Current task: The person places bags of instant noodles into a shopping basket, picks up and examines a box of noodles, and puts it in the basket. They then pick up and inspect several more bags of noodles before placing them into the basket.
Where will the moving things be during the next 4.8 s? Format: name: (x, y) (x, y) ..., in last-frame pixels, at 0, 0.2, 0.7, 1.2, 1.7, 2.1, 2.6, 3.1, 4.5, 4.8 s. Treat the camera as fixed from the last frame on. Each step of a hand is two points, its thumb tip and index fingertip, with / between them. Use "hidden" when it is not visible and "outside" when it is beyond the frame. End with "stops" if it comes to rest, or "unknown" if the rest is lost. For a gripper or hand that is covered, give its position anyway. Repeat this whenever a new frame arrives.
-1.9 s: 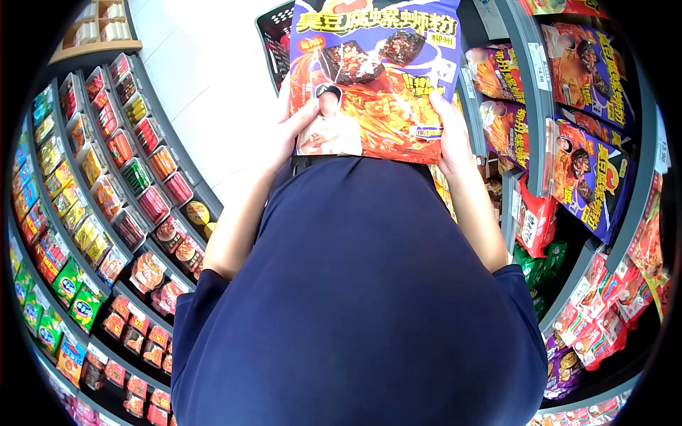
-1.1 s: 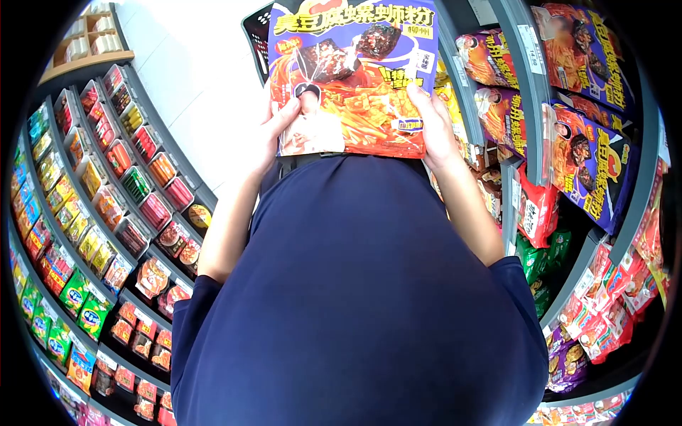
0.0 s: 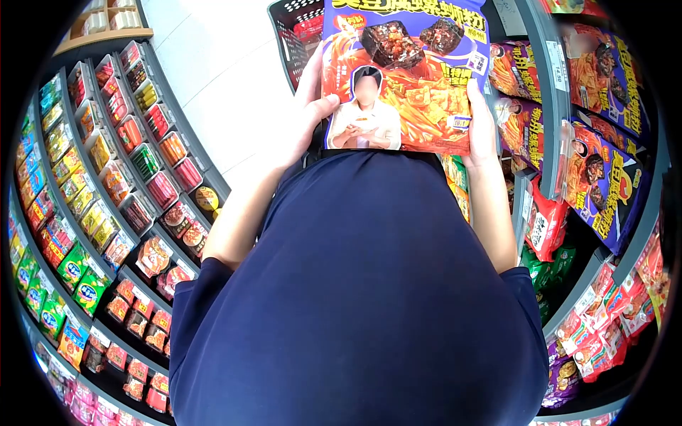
blue-purple stinky tofu noodle bag: (405, 66) (406, 63) (402, 56) (397, 62) (388, 61) (379, 56) (384, 49) (377, 47) (331, 39) (291, 35)
left hand: (338, 98)/(323, 50) (337, 96)/(325, 44) (312, 71)/(320, 54) (306, 77)/(310, 53) (304, 75)/(311, 55) (293, 73)/(301, 50) unknown
right hand: (471, 83)/(449, 77) (480, 79)/(456, 70) (486, 72)/(456, 65) (484, 72)/(458, 68) (479, 69)/(452, 62) (475, 62)/(448, 54) (473, 57)/(447, 52) (466, 53)/(440, 50) unknown

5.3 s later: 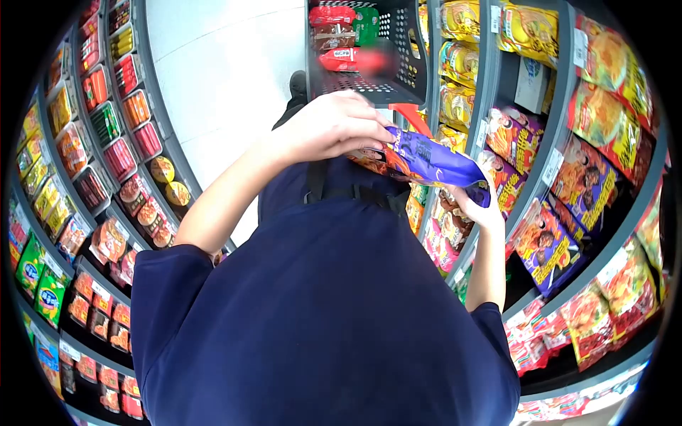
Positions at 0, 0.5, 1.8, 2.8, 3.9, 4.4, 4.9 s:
blue-purple stinky tofu noodle bag: (424, 160) (367, 37) (329, 55) (318, 23) (323, 17) stops
black shopping basket with red handle: (368, 55) (368, 55) (357, 36) (354, 40) (364, 41) (384, 54) (385, 60)
left hand: (375, 146)/(390, 134) (368, 131)/(367, 131) (372, 136)/(369, 137) (374, 141)/(374, 141) (377, 141)/(376, 142) (390, 154)/(382, 148) (391, 146)/(383, 135)
right hand: (448, 184)/(452, 153) (377, 52)/(378, 45) (337, 58)/(338, 56) (325, 30)/(325, 21) (389, 79)/(385, 75) (431, 123)/(428, 124) (459, 135)/(466, 132)

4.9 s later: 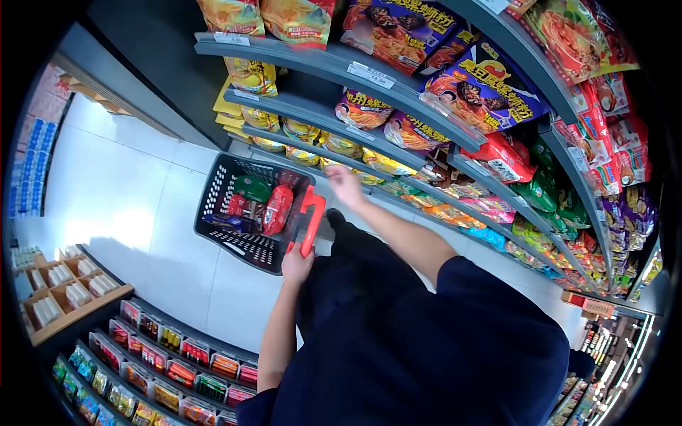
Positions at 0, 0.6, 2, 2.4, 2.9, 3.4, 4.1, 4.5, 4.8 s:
magenta and purple noodle bag: (362, 110) (360, 110) (258, 238) (258, 242) (214, 180) (224, 199) (216, 206) stops
black shopping basket with red handle: (256, 213) (260, 208) (217, 237) (217, 237) (217, 237) (214, 219) (207, 210) (213, 199) (226, 196)
left hand: (313, 248)/(304, 248) (313, 249)/(303, 247) (253, 288)/(250, 273) (262, 287)/(249, 268) (245, 239)/(237, 244) (289, 246)/(294, 253) (278, 244)/(280, 248) (283, 234)/(290, 243) (290, 229)/(297, 241)
right hand: (332, 175)/(331, 166) (382, 101)/(381, 106) (270, 152)/(271, 137) (225, 197)/(227, 186) (195, 177)/(199, 174) (212, 192)/(213, 186) (237, 218)/(235, 204) (278, 212)/(281, 211) (293, 212)/(299, 210)

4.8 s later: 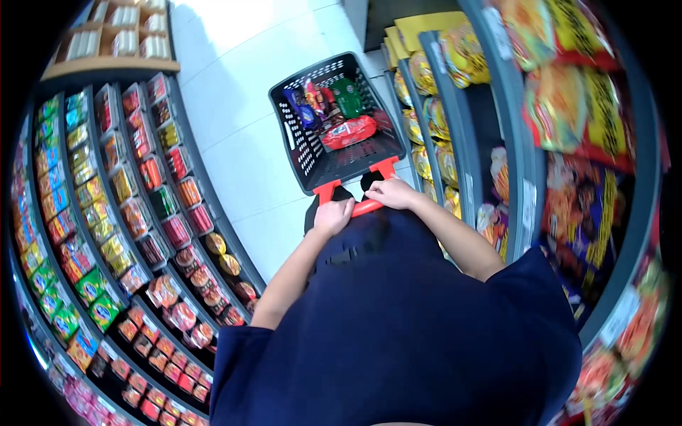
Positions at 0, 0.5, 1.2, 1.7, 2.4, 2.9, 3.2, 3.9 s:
black shopping basket with red handle: (337, 124) (349, 167) (355, 188) (356, 181) (360, 174) (372, 197) (360, 186) (343, 179)
left hand: (353, 203)/(347, 211) (352, 207)/(346, 209) (350, 217)/(341, 206) (347, 210)/(336, 199) (341, 199)/(335, 191) stops
right hand: (368, 193)/(373, 193) (381, 197)/(383, 193) (459, 241)/(478, 238) (459, 207)/(475, 197) (463, 202)/(474, 191) (460, 213)/(472, 200) (460, 210)/(469, 198) (444, 197)/(446, 189)

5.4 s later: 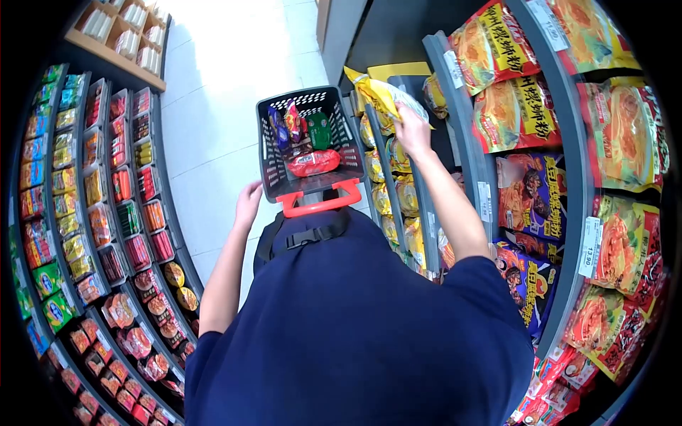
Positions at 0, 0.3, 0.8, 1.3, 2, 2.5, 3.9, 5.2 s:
yellow noodle bag with striped bottom: (388, 98) (340, 137) (320, 154) (314, 163) (367, 210) (338, 151) (333, 125) (305, 106)
black shopping basket with red handle: (309, 147) (309, 147) (309, 147) (309, 147) (309, 147) (309, 147) (309, 147) (293, 128)
left hand: (260, 188)/(260, 182) (296, 165)/(285, 142) (293, 187)/(292, 182) (288, 191)/(292, 192) (315, 216)/(323, 195) (307, 174)/(302, 172) (310, 146)/(311, 146) (299, 195)/(299, 201)
right hand: (398, 117)/(400, 108) (392, 125)/(389, 119) (352, 140)/(346, 135) (341, 145)/(337, 142) (398, 229)/(371, 189) (353, 126)/(351, 120) (341, 82)/(340, 82) (312, 91)/(309, 90)

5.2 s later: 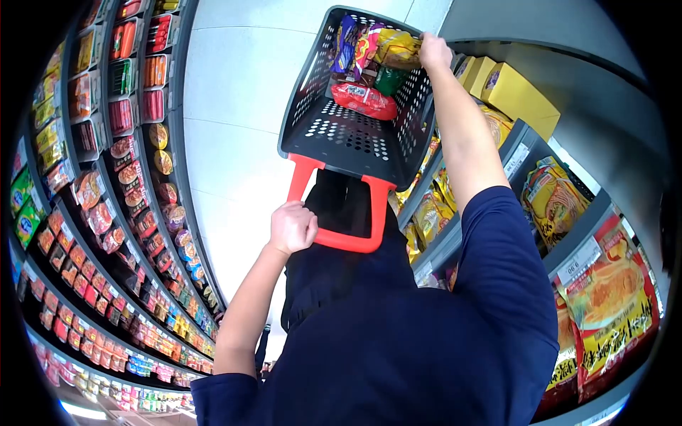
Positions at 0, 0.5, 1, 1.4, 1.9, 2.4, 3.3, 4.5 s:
yellow noodle bag with red frame design: (496, 126) (496, 126) (496, 126) (484, 137) (482, 142) (482, 142) (479, 147) (399, 143)
black shopping basket with red handle: (360, 101) (386, 111) (386, 132) (376, 126) (377, 118) (359, 120) (362, 122) (344, 116)
left hand: (312, 217)/(308, 225) (314, 217)/(310, 224) (316, 223)/(313, 228) (315, 223)/(320, 221) (315, 222)/(320, 220) (312, 222)/(317, 219) (312, 222)/(317, 220) (357, 143)/(361, 138)
right hand: (424, 46)/(420, 39) (407, 144)/(404, 138) (438, 197)/(442, 196) (477, 161)/(481, 167) (474, 158)/(475, 158) (463, 164)/(468, 166) (460, 171)/(464, 173) (434, 150)/(428, 154)

